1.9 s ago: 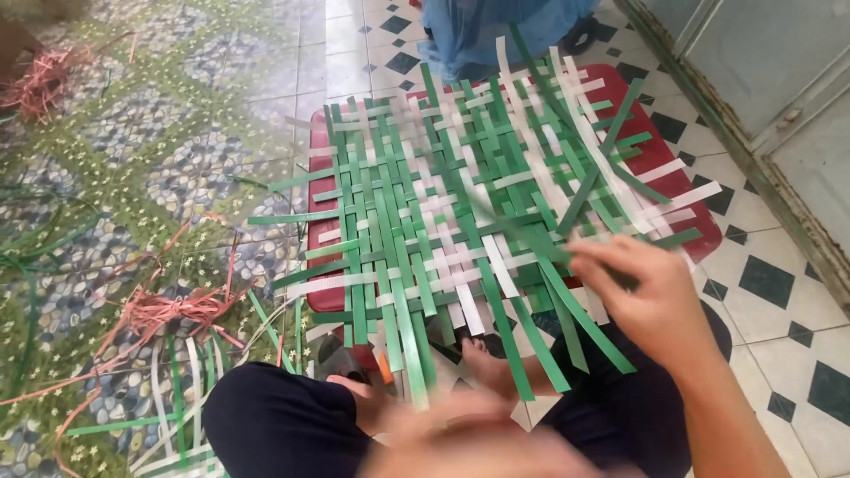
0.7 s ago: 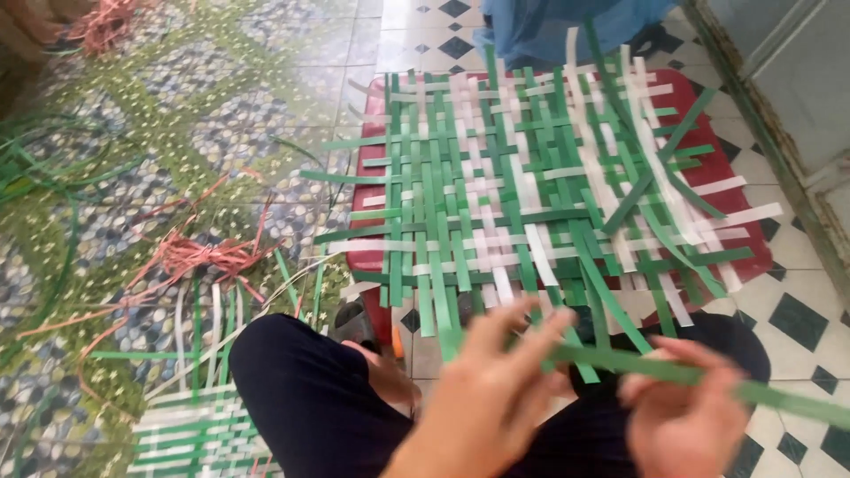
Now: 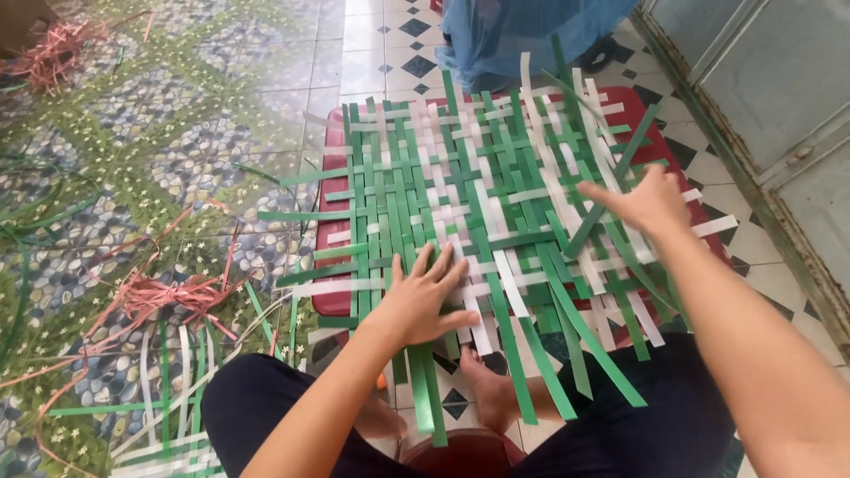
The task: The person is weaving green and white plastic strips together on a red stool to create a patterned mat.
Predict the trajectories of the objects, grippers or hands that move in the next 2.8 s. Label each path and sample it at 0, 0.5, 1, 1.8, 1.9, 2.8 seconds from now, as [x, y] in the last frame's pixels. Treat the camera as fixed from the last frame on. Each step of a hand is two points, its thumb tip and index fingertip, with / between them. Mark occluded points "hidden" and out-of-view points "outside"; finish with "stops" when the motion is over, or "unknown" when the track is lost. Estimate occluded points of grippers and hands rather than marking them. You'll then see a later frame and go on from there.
long green plastic strip: [803, 336] [796, 304] [790, 272] [429, 185] [498, 176] [662, 223]
bunch of loose green and white strips: [600, 173] [610, 178] [718, 143] [291, 238] [233, 242] [207, 371]
left hand: [484, 319]/[467, 261] [477, 315]/[465, 254] [474, 318]/[463, 257] [311, 251]/[343, 257] [244, 276]/[287, 286] [221, 367]/[222, 360]
right hand: [578, 179]/[644, 173] [615, 208]/[655, 207] [702, 176]/[698, 186] [500, 283]/[458, 295] [541, 269]/[495, 276] [644, 333]/[577, 331]

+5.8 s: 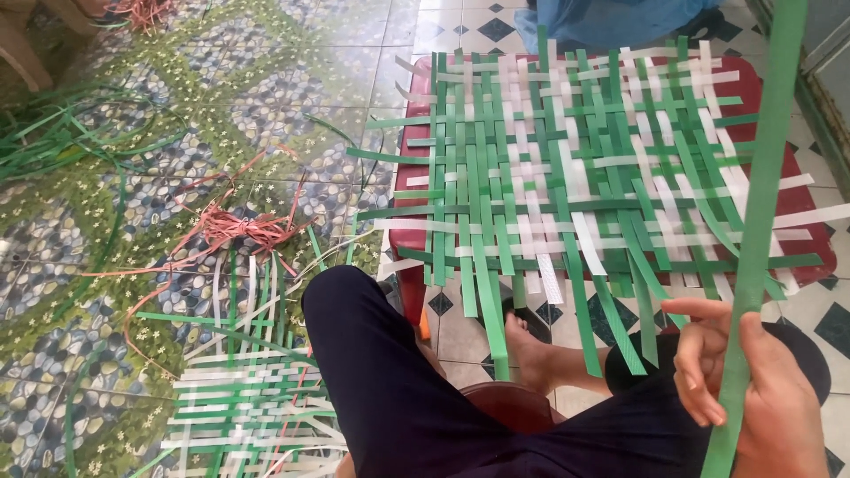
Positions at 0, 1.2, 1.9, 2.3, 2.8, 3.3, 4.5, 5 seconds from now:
green and white woven mat: [571, 162] [571, 162] [580, 165] [575, 167] [538, 174] [548, 179] [502, 174] [510, 178]
long green plastic strip: [762, 199] hidden outside [789, 334] [742, 295] [812, 293] [716, 267] [678, 233]
left hand: [314, 457]/[318, 454] [595, 245]/[580, 192] [601, 265]/[588, 198] [607, 266]/[588, 198] [643, 231]/[582, 195] [570, 293]/[581, 235] [630, 246]/[598, 200] [652, 285]/[634, 249]

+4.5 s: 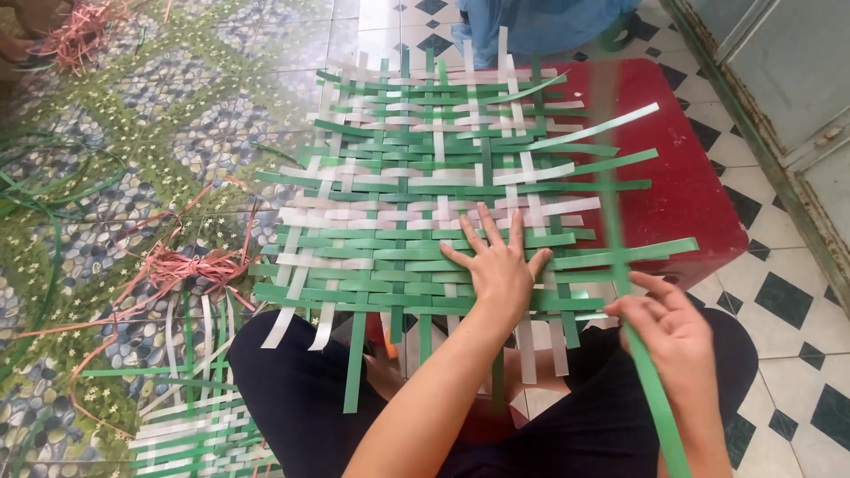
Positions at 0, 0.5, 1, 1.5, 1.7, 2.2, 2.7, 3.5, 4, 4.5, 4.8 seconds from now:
long green plastic strip: [619, 266] [588, 235] [574, 241] [696, 240] [666, 226] [572, 243] [562, 237] [557, 238] [556, 225] [543, 225] [534, 227]
left hand: [551, 251]/[517, 209] [572, 287]/[554, 254] [583, 303]/[558, 258] [562, 264]/[557, 266] [559, 264]/[557, 266] [553, 265]/[557, 250] [586, 311]/[565, 258] [577, 322]/[568, 254] [580, 319]/[576, 253] [581, 314]/[564, 281] [578, 311]/[563, 278]
right hand: [616, 304]/[623, 277] [621, 308]/[629, 298] [585, 325]/[583, 314] [616, 298]/[621, 301] [616, 299]/[619, 300] [594, 332]/[581, 308] [620, 331]/[603, 311] [609, 324]/[607, 319] [608, 318]/[607, 319] [610, 321]/[601, 320] [617, 307]/[610, 308]

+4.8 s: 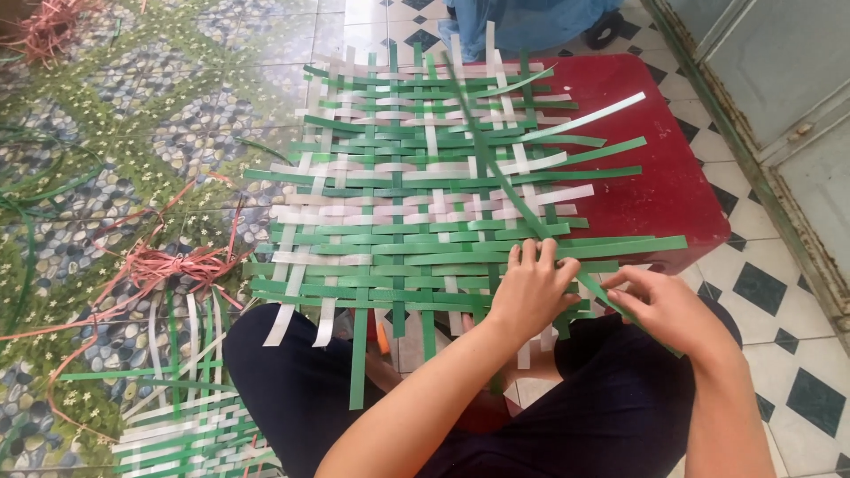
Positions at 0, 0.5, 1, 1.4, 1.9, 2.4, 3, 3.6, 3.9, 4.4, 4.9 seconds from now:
long green plastic strip: [531, 219] [550, 207] [550, 205] [556, 203] [558, 212] [599, 218] [570, 220] [596, 205] [630, 197] [615, 212] [607, 222]
left hand: [574, 300]/[560, 268] [553, 272]/[561, 256] [565, 273]/[561, 265] [571, 271]/[559, 265] [562, 304]/[553, 256] [567, 319]/[559, 259] [567, 313]/[555, 259] [572, 306]/[559, 255] [574, 306]/[562, 254] [596, 279]/[567, 259] [599, 277]/[573, 253]
right hand: [612, 295]/[605, 297] [609, 302]/[615, 324] [605, 294]/[615, 303] [598, 300]/[601, 303] [591, 332]/[591, 296] [606, 291]/[605, 290] [571, 287]/[576, 291] [587, 273]/[586, 287] [603, 269]/[599, 284] [623, 275]/[610, 275] [620, 270]/[604, 284]

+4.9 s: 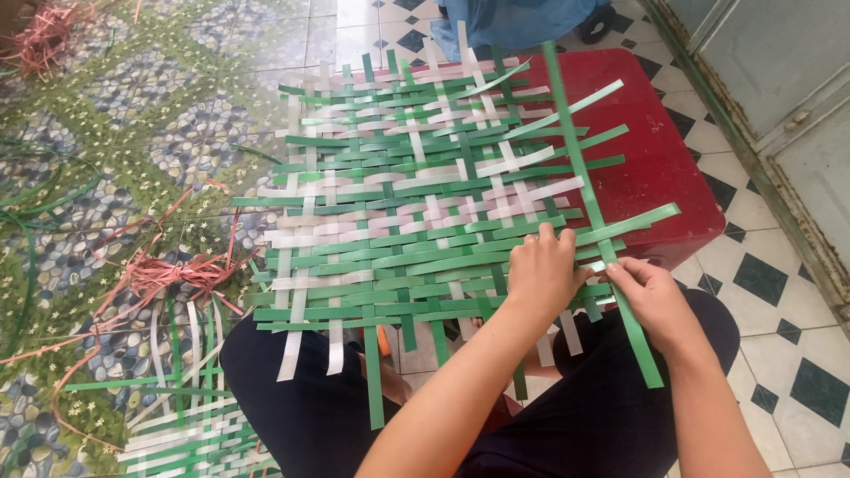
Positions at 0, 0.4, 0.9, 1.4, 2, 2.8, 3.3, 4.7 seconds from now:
green and white woven mat: [418, 200] [418, 200] [418, 200] [418, 200] [418, 200] [415, 197] [395, 212] [364, 230]
long green plastic strip: [595, 218] [590, 219] [584, 216] [632, 202] [719, 202] [743, 217] [709, 189] [516, 146]
dark green plastic strip: [551, 206] [591, 185] [598, 176] [592, 183] [528, 184] [527, 187] [502, 211] [494, 256]
left hand: [590, 273]/[563, 250] [550, 283]/[566, 257] [541, 272]/[562, 262] [543, 277]/[572, 274] [569, 302]/[580, 266] [550, 222]/[529, 175] [487, 283]/[501, 222] [466, 283]/[449, 239]
right hand: [609, 266]/[594, 280] [610, 272]/[598, 281] [612, 263]/[601, 269] [636, 262]/[628, 263] [686, 272]/[680, 270] [723, 240]/[723, 231] [692, 216]/[692, 221] [541, 203]/[544, 213]

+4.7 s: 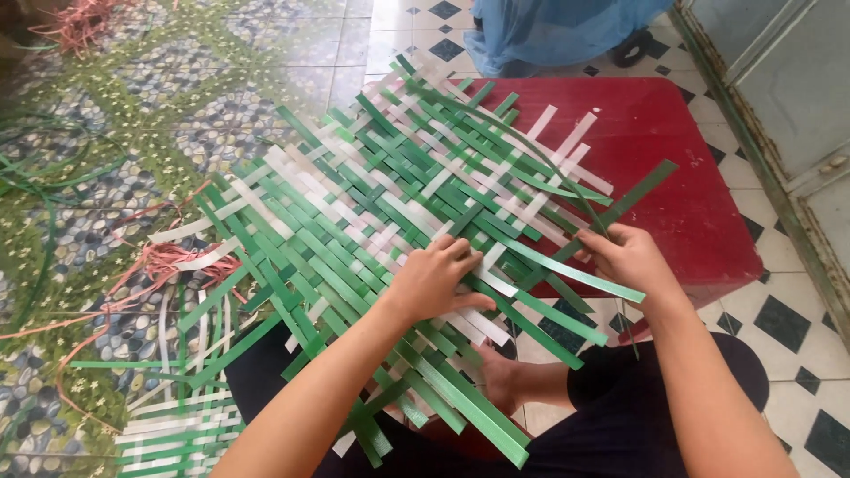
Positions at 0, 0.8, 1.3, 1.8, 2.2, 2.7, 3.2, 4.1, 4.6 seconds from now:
long green plastic strip: [558, 173] [784, 209] [656, 196] [582, 172] [548, 144] [541, 150] [542, 158] [490, 236] [507, 272]
dark green plastic strip: [525, 283] [614, 344] [603, 329] [538, 294] [525, 272] [520, 268] [513, 268] [509, 273] [509, 273]
left hand: [495, 309]/[479, 261] [495, 308]/[474, 263] [497, 302]/[476, 266] [497, 283]/[494, 252] [508, 277]/[504, 237] [522, 273]/[503, 245] [511, 271]/[506, 255] [527, 275]/[494, 232] [544, 283]/[480, 233]
right hand: [579, 233]/[581, 244] [694, 338]/[673, 342] [671, 302]/[657, 305] [615, 231]/[612, 240] [579, 201]/[593, 195] [555, 214]/[592, 210] [575, 208]/[605, 207] [582, 277]/[579, 289] [574, 290]/[563, 291]

